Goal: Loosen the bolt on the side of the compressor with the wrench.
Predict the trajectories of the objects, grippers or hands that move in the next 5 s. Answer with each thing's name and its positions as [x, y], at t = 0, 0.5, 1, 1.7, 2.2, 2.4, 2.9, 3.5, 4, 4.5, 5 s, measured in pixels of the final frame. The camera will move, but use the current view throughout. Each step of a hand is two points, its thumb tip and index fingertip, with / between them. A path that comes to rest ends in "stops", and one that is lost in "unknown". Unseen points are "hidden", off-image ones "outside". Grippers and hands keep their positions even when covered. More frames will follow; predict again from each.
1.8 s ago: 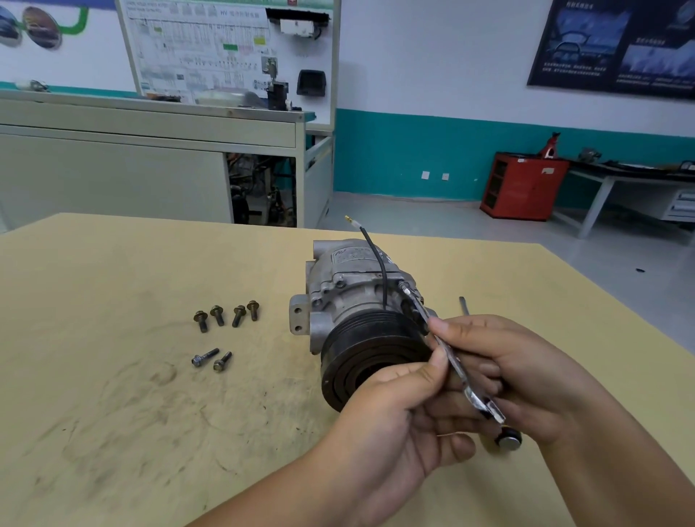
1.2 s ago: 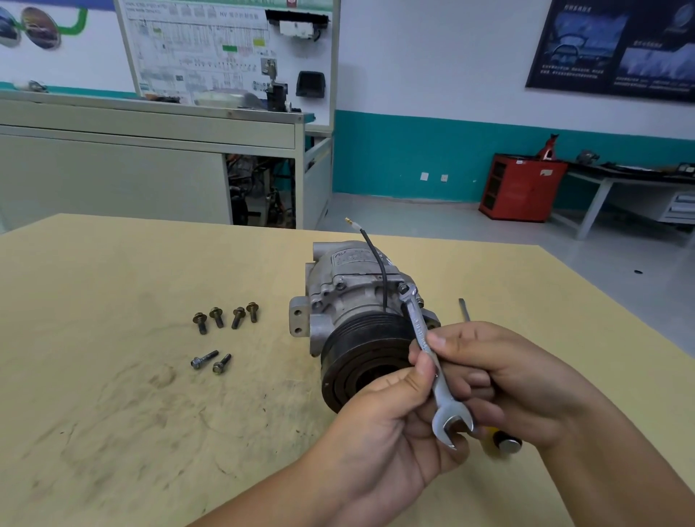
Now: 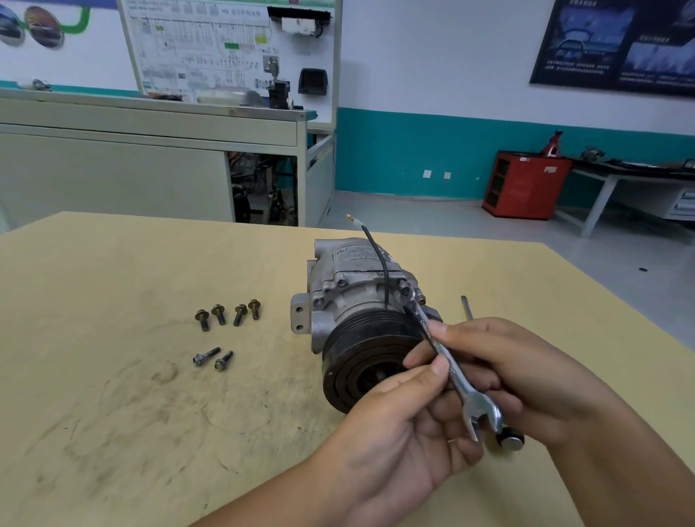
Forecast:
silver open-end wrench: [447, 361] [441, 357] [436, 358] [438, 360] [463, 356] [500, 336] [501, 331] [486, 326] [476, 361] [461, 369] [456, 368]
gray steel bolt: [403, 285] [403, 285] [403, 285] [403, 285] [403, 285] [376, 290] [316, 300] [258, 311] [239, 353] stops
left hand: [441, 356]/[485, 381] [429, 350]/[481, 380] [433, 355]/[476, 378] [442, 353]/[492, 377] [475, 343]/[513, 405] [461, 315]/[436, 322] [420, 279]/[419, 267] [264, 303]/[268, 301] [252, 354]/[255, 345] [429, 387]/[418, 421] [496, 400]/[523, 444]
right hand: [429, 333]/[410, 375] [421, 328]/[466, 365] [425, 333]/[420, 375] [430, 334]/[417, 376] [435, 341]/[476, 364] [469, 316]/[488, 341] [471, 310]/[487, 334] [458, 305]/[475, 330] [450, 343]/[463, 369] [435, 351]/[448, 378] [436, 349]/[456, 375]

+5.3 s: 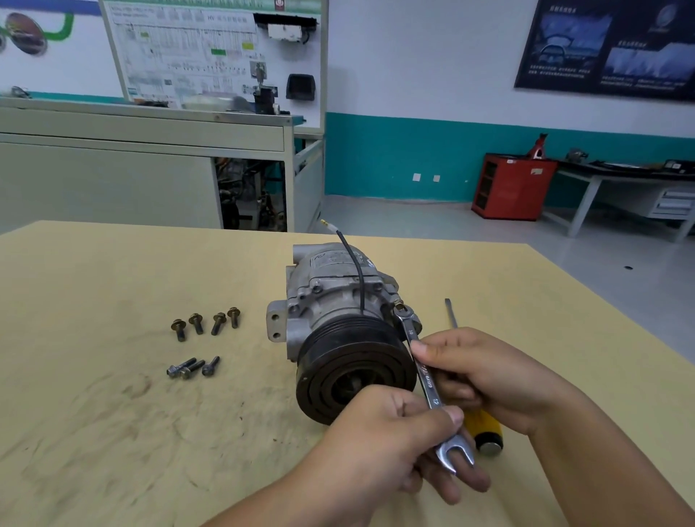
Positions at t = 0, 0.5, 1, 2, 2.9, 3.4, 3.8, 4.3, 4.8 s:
silver open-end wrench: [425, 376] [425, 371] [438, 375] [450, 366] [453, 365] [430, 356] [428, 356] [432, 367] [445, 374]
left hand: [461, 402]/[474, 447] [458, 401]/[473, 441] [463, 388]/[486, 425] [490, 389]/[517, 408] [480, 366]/[491, 397] [439, 356]/[482, 393] [433, 357]/[470, 389] [438, 371]/[475, 405] [455, 378]/[499, 406]
right hand: [409, 345]/[441, 371] [401, 329]/[440, 371] [422, 355]/[432, 390] [433, 343]/[427, 375] [423, 338]/[463, 379] [426, 336]/[401, 362] [422, 334]/[412, 370] [429, 349]/[407, 381] [429, 357]/[461, 382]

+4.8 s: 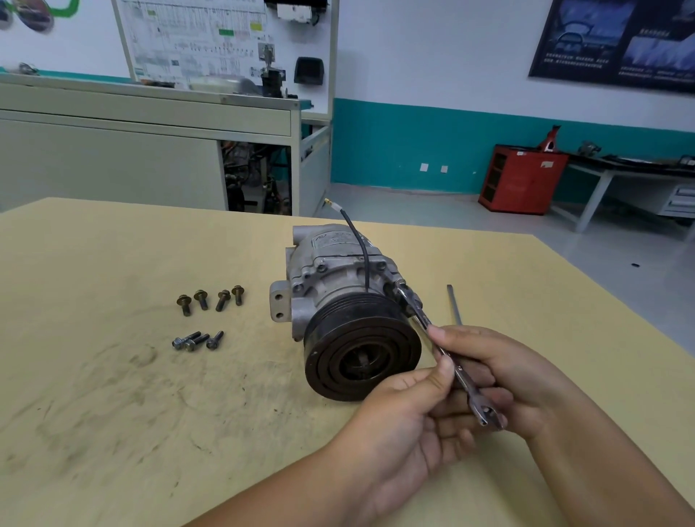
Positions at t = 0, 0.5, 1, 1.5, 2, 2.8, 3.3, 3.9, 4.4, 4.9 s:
left hand: [453, 353]/[495, 380] [481, 378]/[500, 397] [462, 360]/[492, 377] [464, 364]/[480, 395] [466, 366]/[483, 391] [469, 362]/[480, 387] [457, 357]/[478, 384] [443, 348]/[470, 386] [441, 340]/[484, 378] [478, 370]/[495, 388]
right hand: [428, 333]/[459, 359] [419, 336]/[467, 360] [437, 322]/[436, 349] [411, 339]/[449, 361] [422, 333]/[421, 370] [421, 329]/[424, 365] [417, 321]/[427, 366] [418, 324]/[449, 373] [426, 337]/[467, 370] [421, 340]/[455, 361]

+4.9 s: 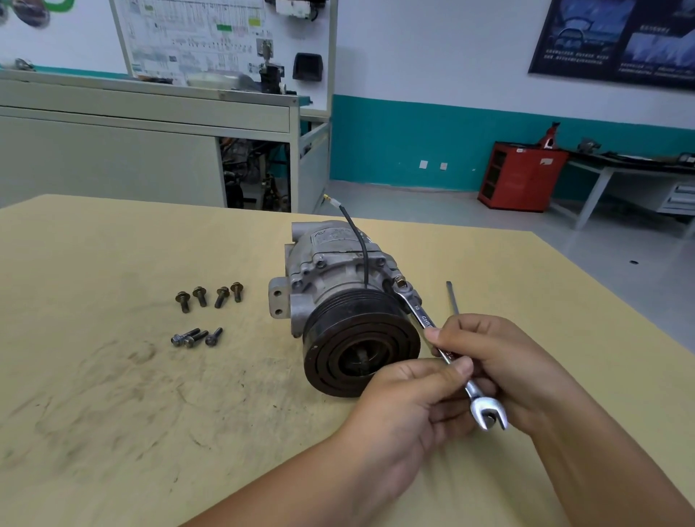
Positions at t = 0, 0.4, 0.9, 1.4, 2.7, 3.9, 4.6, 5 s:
left hand: [477, 366]/[494, 384] [471, 353]/[497, 364] [461, 342]/[485, 373] [448, 342]/[474, 375] [460, 355]/[494, 375] [433, 334]/[455, 382] [460, 354]/[490, 375] [448, 346]/[478, 371]
right hand: [420, 337]/[454, 357] [440, 320]/[428, 342] [432, 316]/[457, 344] [428, 321]/[417, 352] [434, 323]/[425, 348] [425, 341]/[409, 367] [428, 331]/[455, 355] [421, 320]/[447, 362]

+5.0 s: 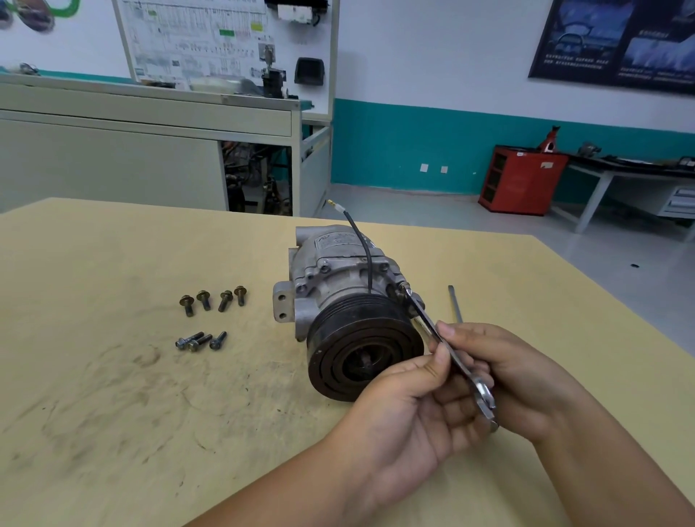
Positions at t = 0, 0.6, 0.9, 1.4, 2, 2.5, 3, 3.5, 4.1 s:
silver open-end wrench: [445, 347] [438, 351] [436, 352] [443, 354] [446, 355] [441, 356] [448, 352] [445, 355] [443, 364]
left hand: [453, 351]/[483, 376] [456, 362]/[480, 395] [444, 355]/[480, 388] [455, 363]/[495, 394] [443, 349]/[484, 383] [439, 353]/[484, 383] [450, 352]/[488, 375] [435, 344]/[481, 379] [443, 345]/[483, 391]
right hand: [426, 325]/[452, 367] [417, 337]/[463, 371] [419, 346]/[424, 372] [428, 343]/[450, 367] [435, 327]/[475, 364] [435, 336]/[452, 375] [433, 335]/[465, 363] [432, 333]/[471, 367] [426, 336]/[465, 373]

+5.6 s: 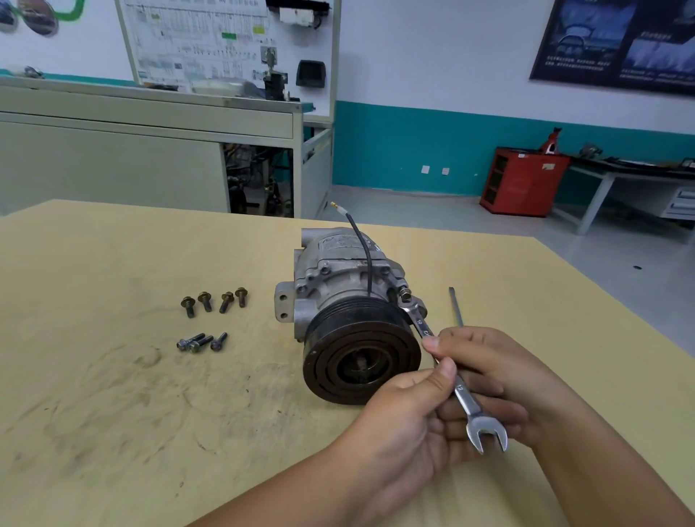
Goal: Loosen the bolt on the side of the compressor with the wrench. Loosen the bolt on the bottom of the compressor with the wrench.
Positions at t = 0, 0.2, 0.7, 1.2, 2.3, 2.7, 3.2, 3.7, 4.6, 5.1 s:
silver open-end wrench: [448, 369] [446, 363] [448, 359] [446, 367] [497, 381] [513, 383] [353, 300] [115, 252] [192, 280] [216, 274]
brass-headed bolt: [405, 293] [405, 293] [405, 293] [405, 293] [402, 291] [407, 299] [319, 290] [215, 344] hidden hidden
left hand: [442, 358]/[489, 390] [441, 358]/[489, 387] [435, 355]/[483, 379] [447, 356]/[490, 385] [507, 403]/[510, 444] [517, 410]/[530, 444] [352, 321]/[379, 368] [125, 268]/[150, 293] [187, 294]/[191, 268] [248, 298]/[261, 292]
right hand: [426, 345]/[456, 376] [434, 340]/[418, 372] [418, 342]/[434, 376] [425, 340]/[453, 374] [395, 283]/[404, 299] [406, 294]/[419, 302] [328, 302]/[324, 307] [218, 335]/[227, 346] [222, 342]/[222, 334] [293, 321]/[293, 321]

